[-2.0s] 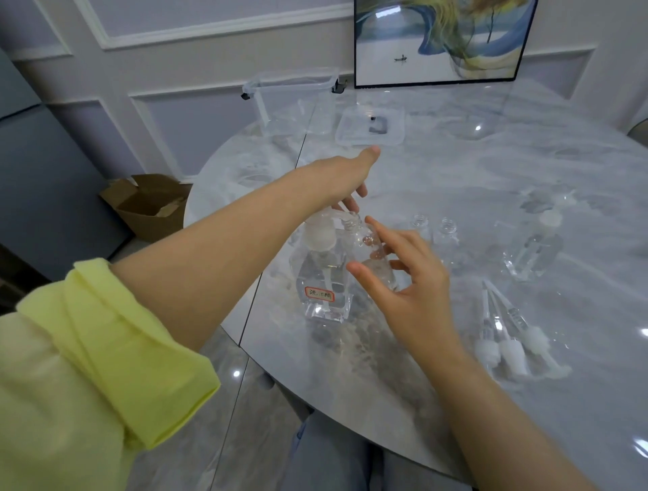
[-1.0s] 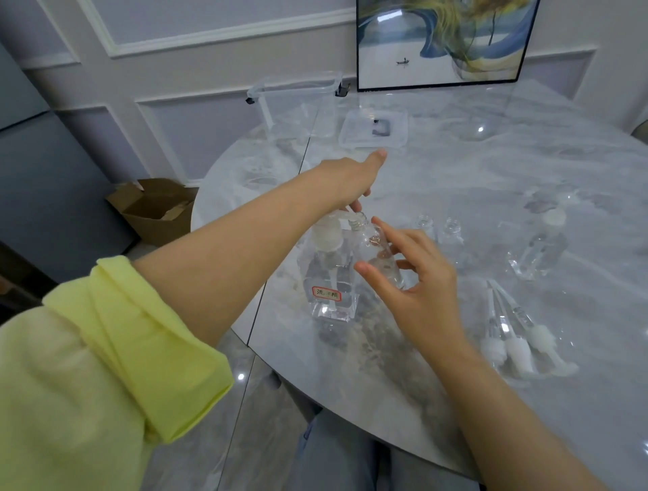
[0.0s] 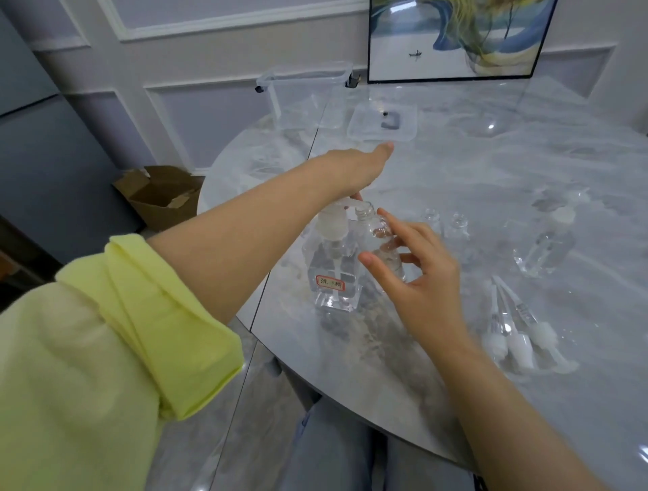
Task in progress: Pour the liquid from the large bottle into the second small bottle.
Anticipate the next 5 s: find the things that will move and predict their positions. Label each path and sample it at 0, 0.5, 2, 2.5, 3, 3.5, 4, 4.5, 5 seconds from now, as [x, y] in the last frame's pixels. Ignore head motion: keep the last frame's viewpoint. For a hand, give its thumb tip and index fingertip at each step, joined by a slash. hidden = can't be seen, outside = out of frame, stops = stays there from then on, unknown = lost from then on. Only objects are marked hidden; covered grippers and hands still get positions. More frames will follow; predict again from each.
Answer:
left hand: [389, 137]/[370, 175] [392, 137]/[376, 182] [396, 138]/[374, 173] [399, 138]/[373, 171] [397, 139]/[371, 173] [397, 145]/[372, 186] [402, 144]/[375, 188] [400, 143]/[377, 191] [397, 143]/[379, 192]

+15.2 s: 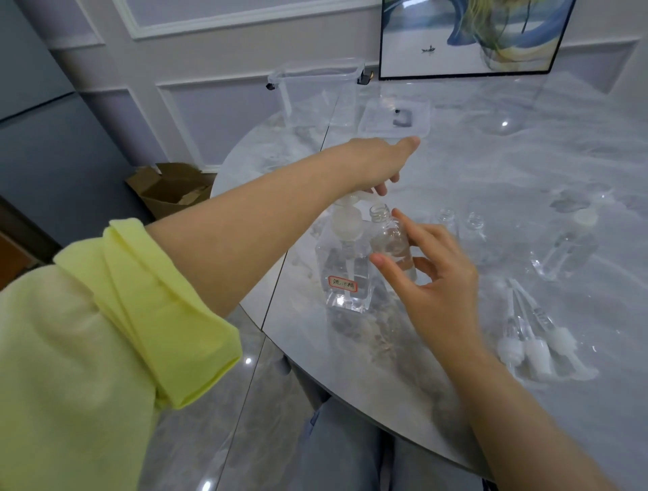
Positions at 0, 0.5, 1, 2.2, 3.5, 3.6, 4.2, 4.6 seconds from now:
left hand: [414, 134]/[397, 182] [420, 142]/[404, 190] [413, 137]/[398, 183] [415, 143]/[400, 191] [414, 143]/[397, 184] [413, 150]/[394, 192] [418, 149]/[396, 188] [420, 136]/[406, 181]

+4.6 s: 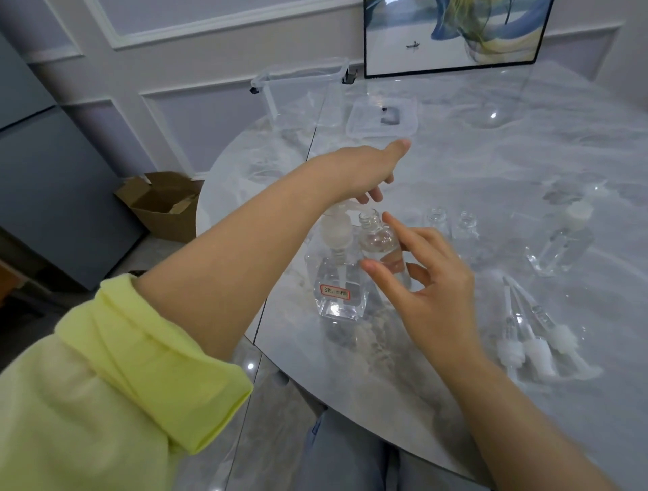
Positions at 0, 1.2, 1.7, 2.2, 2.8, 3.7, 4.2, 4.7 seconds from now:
left hand: [406, 136]/[394, 182] [399, 136]/[384, 184] [399, 135]/[388, 185] [393, 134]/[387, 185] [397, 144]/[386, 197] [396, 143]/[386, 193] [384, 128]/[382, 181] [356, 138]/[388, 139]

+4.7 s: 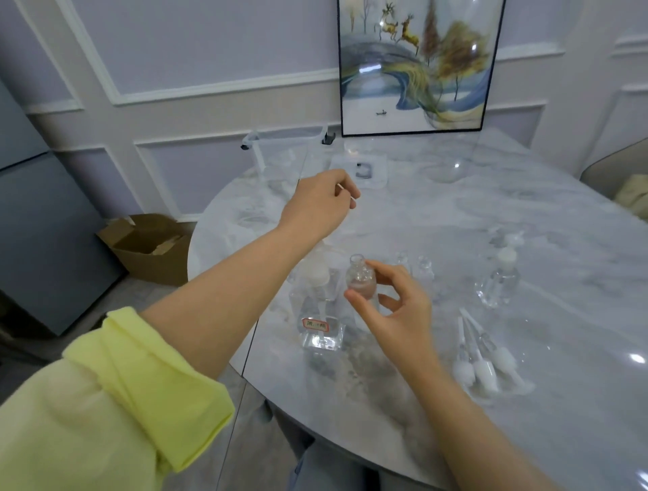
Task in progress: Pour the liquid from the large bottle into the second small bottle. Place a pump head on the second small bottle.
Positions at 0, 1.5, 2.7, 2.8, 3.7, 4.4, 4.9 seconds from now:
small clear plastic bottle: [361, 283] [413, 329] [420, 335] [420, 334] [408, 331] [409, 331] [408, 336]
white pump head with tube: [483, 368] [483, 368] [489, 357] [498, 354] [504, 262] [460, 254] [414, 304]
left hand: [332, 198]/[357, 200] [422, 345]/[411, 315] [432, 358]/[421, 338] [432, 357]/[421, 339] [424, 351]/[408, 328] stops
right hand: [347, 293]/[361, 264] [539, 380]/[531, 352] [487, 368]/[498, 366] [494, 363]/[506, 360] [509, 251]/[501, 241] [449, 251]/[452, 228] [418, 308]/[420, 250]

